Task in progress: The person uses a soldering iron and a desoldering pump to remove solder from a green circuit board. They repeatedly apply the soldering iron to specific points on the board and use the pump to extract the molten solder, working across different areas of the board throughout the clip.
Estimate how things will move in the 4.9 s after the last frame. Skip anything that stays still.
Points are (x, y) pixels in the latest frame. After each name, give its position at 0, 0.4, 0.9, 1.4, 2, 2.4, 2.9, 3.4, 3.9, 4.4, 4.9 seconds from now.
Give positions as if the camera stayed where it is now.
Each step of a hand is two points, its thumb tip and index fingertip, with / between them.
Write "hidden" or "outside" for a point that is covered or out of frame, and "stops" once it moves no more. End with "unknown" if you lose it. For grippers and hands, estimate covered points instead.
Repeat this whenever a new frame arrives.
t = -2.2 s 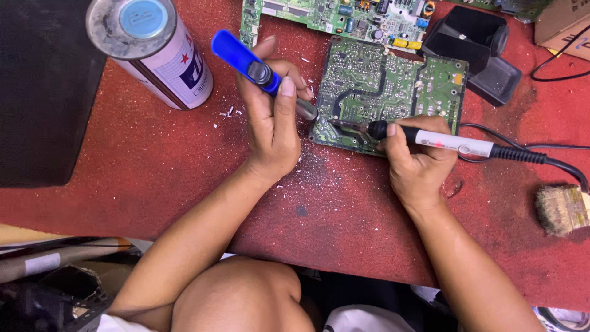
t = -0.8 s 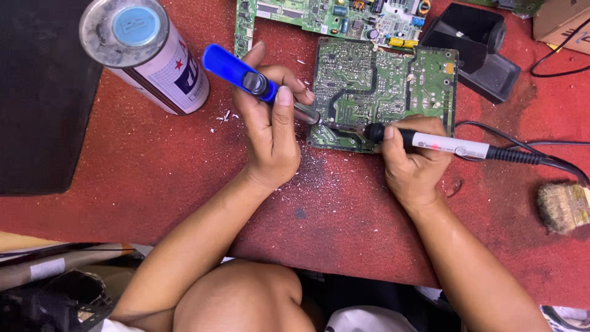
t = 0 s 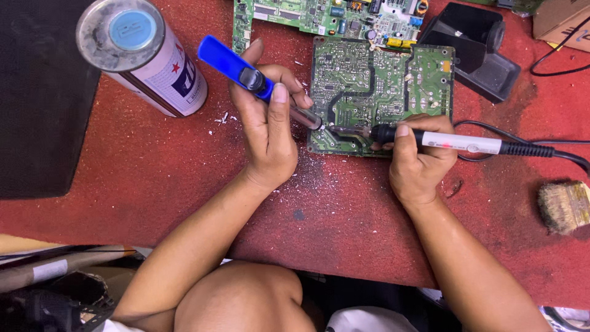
blue and silver desoldering pump: (265, 90) (256, 89) (258, 88) (256, 85) (254, 87) (254, 87) (253, 86) (259, 86) (346, 71) (232, 96) (224, 91)
white and black soldering iron: (438, 140) (436, 140) (428, 148) (405, 160) (411, 159) (413, 157) (415, 155) (414, 155) (478, 140) (455, 144) (444, 145)
left hand: (278, 87)/(255, 48) (270, 87)/(248, 48) (272, 86)/(250, 47) (269, 84)/(251, 46) (265, 85)/(244, 47) (267, 86)/(245, 48) (265, 84)/(244, 47) (271, 84)/(253, 46) (353, 88)/(351, 52) (215, 91)/(260, 116) (196, 76)/(215, 40)
right hand: (405, 124)/(410, 131) (404, 125)/(407, 129) (390, 133)/(399, 135) (362, 139)/(374, 141) (367, 139)/(379, 139) (370, 138)/(382, 136) (370, 138)/(382, 136) (371, 139)/(384, 135) (445, 116)/(453, 123) (421, 126)/(427, 127) (410, 127)/(415, 135)

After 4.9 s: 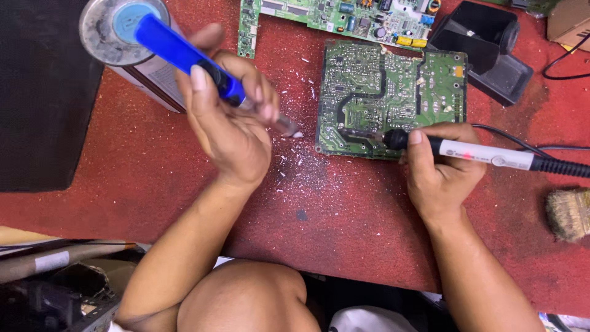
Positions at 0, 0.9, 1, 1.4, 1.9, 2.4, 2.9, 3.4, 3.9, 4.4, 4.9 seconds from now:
blue and silver desoldering pump: (230, 90) (234, 91) (234, 92) (236, 95) (231, 93) (242, 93) (264, 99) (245, 72) (263, 76) (262, 82) (272, 81)
white and black soldering iron: (454, 149) (378, 168) (375, 169) (376, 168) (375, 167) (411, 167) (421, 159) (482, 126) (453, 157) (450, 157) (447, 159)
left hand: (202, 74)/(222, 37) (191, 75)/(229, 43) (193, 78)/(231, 45) (197, 82)/(236, 49) (190, 77)/(227, 44) (204, 62)/(227, 41) (240, 70)/(256, 59) (253, 69)/(217, 25) (276, 82)/(241, 33) (275, 86)/(241, 39) (283, 88)/(257, 40)
right hand: (418, 130)/(424, 138) (340, 168)/(357, 137) (335, 170)/(355, 137) (334, 164)/(356, 134) (336, 163)/(355, 135) (382, 152)/(395, 134) (402, 141)/(412, 119) (440, 114)/(441, 115) (417, 143)/(418, 140) (415, 142)/(418, 140) (408, 145)/(414, 142)

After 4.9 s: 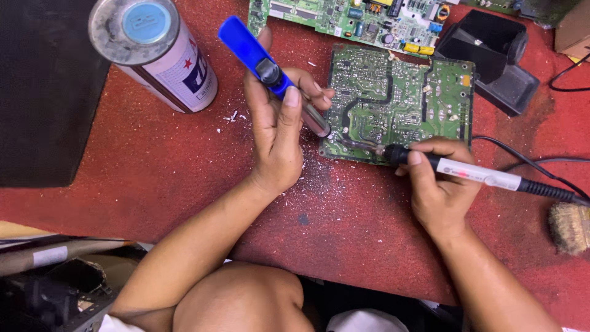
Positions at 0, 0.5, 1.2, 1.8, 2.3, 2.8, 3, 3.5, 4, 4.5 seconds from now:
blue and silver desoldering pump: (279, 85) (273, 74) (264, 77) (263, 79) (264, 80) (265, 79) (263, 79) (279, 82) (378, 81) (248, 88)
white and black soldering iron: (451, 168) (431, 149) (421, 155) (419, 157) (421, 163) (428, 160) (429, 160) (467, 135) (504, 135) (493, 141)
square green circuit board: (399, 108) (397, 107) (400, 106) (399, 106) (399, 106) (392, 108) (408, 117) stops
left hand: (291, 92)/(265, 42) (285, 80)/(258, 37) (276, 82)/(246, 38) (276, 83)/(243, 37) (276, 84)/(245, 39) (275, 84)/(247, 41) (273, 83)/(245, 40) (295, 89)/(270, 45) (368, 108)/(376, 68) (219, 95)/(278, 113)
right hand: (412, 153)/(418, 149) (387, 138)/(397, 138) (375, 136)/(387, 142) (371, 140)/(383, 143) (374, 140)/(386, 146) (382, 139)/(391, 143) (382, 139)/(392, 142) (427, 118)/(436, 125) (468, 107)/(474, 121) (454, 115)/(460, 127)

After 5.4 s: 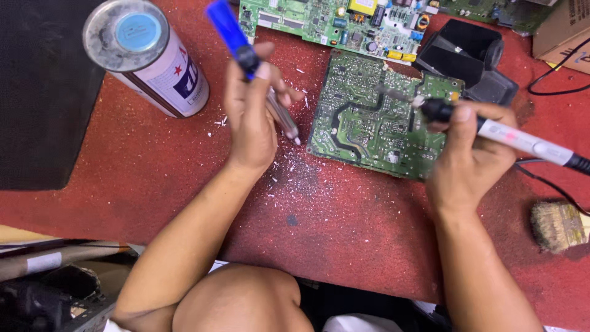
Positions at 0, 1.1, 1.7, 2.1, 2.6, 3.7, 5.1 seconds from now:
blue and silver desoldering pump: (255, 74) (284, 106) (258, 79) (247, 77) (258, 82) (262, 83) (327, 75)
white and black soldering iron: (490, 129) (543, 106) (513, 151) (478, 165) (436, 175) (425, 174) (485, 159)
left hand: (263, 70)/(269, 51) (294, 87)/(313, 90) (248, 67)/(262, 44) (247, 74)/(247, 47) (266, 82)/(263, 56) (271, 85)/(264, 54) (338, 99)/(343, 64)
right hand: (466, 105)/(466, 110) (522, 84)/(508, 91) (494, 133)/(493, 139) (452, 154)/(452, 147) (406, 166)/(412, 157) (393, 159)/(402, 154) (462, 136)/(460, 145)

